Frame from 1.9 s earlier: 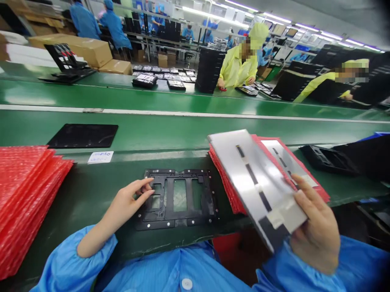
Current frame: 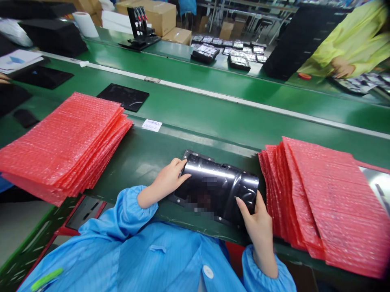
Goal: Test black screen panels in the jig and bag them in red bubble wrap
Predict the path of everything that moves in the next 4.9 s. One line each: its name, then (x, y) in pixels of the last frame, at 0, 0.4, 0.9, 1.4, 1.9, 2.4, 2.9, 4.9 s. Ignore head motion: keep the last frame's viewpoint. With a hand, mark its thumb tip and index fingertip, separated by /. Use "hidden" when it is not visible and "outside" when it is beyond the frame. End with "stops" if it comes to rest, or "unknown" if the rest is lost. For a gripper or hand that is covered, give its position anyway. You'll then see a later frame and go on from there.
black screen panel with silver back: (216, 187) (218, 186) (221, 184) (227, 183) (222, 189) (233, 195) (227, 171) hidden
left hand: (189, 174)/(188, 162) (188, 175)/(187, 165) (187, 172)/(187, 165) (187, 189)/(189, 165) (190, 188)/(188, 166) (190, 173)/(191, 164) (170, 157)/(175, 148) unknown
right hand: (238, 198)/(254, 187) (238, 197)/(251, 186) (235, 196)/(242, 185) (236, 207)/(241, 185) (223, 190)/(228, 176) (236, 171)/(229, 169) (258, 197)/(256, 186) outside/(381, 226)

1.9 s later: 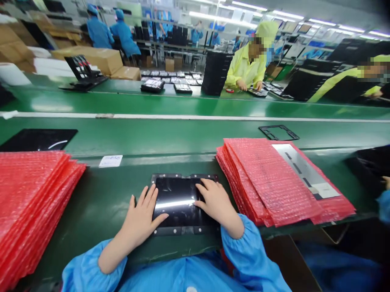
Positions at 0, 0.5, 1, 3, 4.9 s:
black screen panel with silver back: (182, 202) (183, 205) (172, 186) hidden (115, 144)
black screen panel with silver back: (303, 170) (303, 170) (303, 170) (303, 170) (208, 180)
left hand: (165, 212)/(159, 190) (157, 198)/(159, 188) (134, 189)/(138, 178) unknown
right hand: (196, 201)/(196, 186) (196, 180)/(191, 180) (217, 196)/(214, 186) (303, 186)/(292, 183) (220, 191)/(222, 175)

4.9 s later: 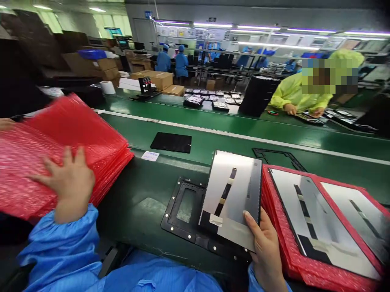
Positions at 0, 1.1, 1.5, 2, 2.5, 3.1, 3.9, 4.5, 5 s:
black screen panel with silver back: (232, 199) (203, 205) (198, 206) (205, 198) (198, 213) (200, 196) (201, 197) (202, 197) (204, 195)
black plastic frame: (279, 159) (279, 159) (279, 159) (279, 159) (279, 159) (279, 159) (279, 159) (236, 147) (223, 150)
clear protective film: hidden hidden hidden (217, 238) (224, 225) (222, 173) hidden hidden hidden
right hand: (246, 212)/(250, 198) (252, 210)/(229, 202) (233, 219)/(229, 208) (239, 214)/(238, 209) (240, 209)/(233, 209) (240, 207)/(232, 207) unknown

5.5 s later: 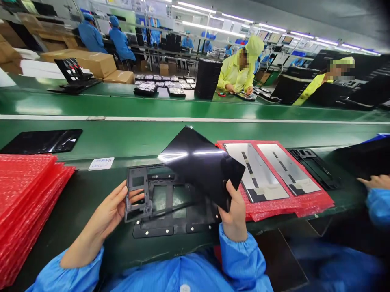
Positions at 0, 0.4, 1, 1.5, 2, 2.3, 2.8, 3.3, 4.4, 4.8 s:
black screen panel with silver back: (202, 165) (211, 161) (165, 200) (168, 202) (168, 202) (170, 202) (171, 200) (173, 195) (179, 199) (174, 195)
black plastic frame: (163, 193) (174, 202) hidden hidden hidden hidden hidden hidden hidden hidden
left hand: (131, 189)/(135, 178) (148, 198)/(151, 189) (147, 187)/(156, 182) (155, 199)/(151, 188) (154, 199)/(151, 189) (154, 201)/(150, 188) (153, 201)/(149, 190) (150, 201)/(149, 189) (147, 199)/(148, 186) (135, 190)/(137, 180)
right hand: (227, 180)/(228, 170) (231, 186)/(235, 174) (203, 197)/(203, 186) (201, 200)/(208, 184) (200, 201)/(208, 184) (201, 203)/(210, 187) (202, 202)/(210, 188) (201, 203)/(203, 188) (175, 184)/(174, 173) (209, 185)/(211, 175)

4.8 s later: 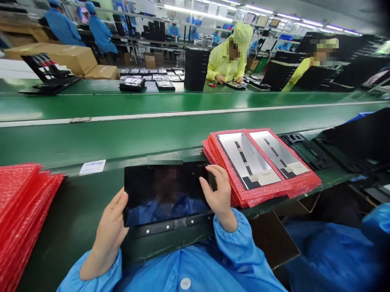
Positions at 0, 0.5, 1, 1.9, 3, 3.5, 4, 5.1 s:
black screen panel with silver back: (168, 193) (158, 185) (156, 189) (142, 133) (78, 147) stops
black screen panel with silver back: (247, 159) (247, 159) (247, 159) (247, 159) (225, 179) (157, 198) (167, 194) (170, 181)
left hand: (130, 191)/(131, 181) (120, 189)/(124, 180) (133, 201)/(135, 194) (133, 133)/(128, 133) (151, 196)/(145, 170) (135, 191)/(137, 186) (130, 175)/(136, 172) (167, 279)/(194, 262)
right hand: (204, 178)/(206, 168) (199, 199)/(200, 211) (205, 191)/(203, 206) (261, 196)/(253, 189) (274, 178)/(264, 175) (206, 187)/(196, 221) (194, 186)/(190, 174) (199, 181)/(199, 180)

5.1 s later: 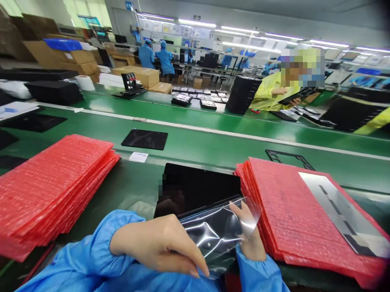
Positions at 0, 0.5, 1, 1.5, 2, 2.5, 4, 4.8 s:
black screen panel with silver back: (198, 191) (191, 201) (192, 194) (199, 185) (200, 178) (198, 180) (201, 184) (201, 185)
clear protective film: (218, 231) (201, 204) (215, 169) hidden hidden hidden hidden hidden
left hand: (193, 279)/(222, 278) (192, 163)/(200, 158) (185, 139)/(199, 144) (182, 153)/(188, 141) (194, 173)/(192, 156) unknown
right hand: (229, 201)/(228, 200) (227, 198)/(221, 196) (229, 199)/(221, 193) (232, 192)/(226, 187) (233, 189)/(226, 183) (232, 188)/(225, 183) (227, 189)/(222, 184) (227, 189)/(222, 186)

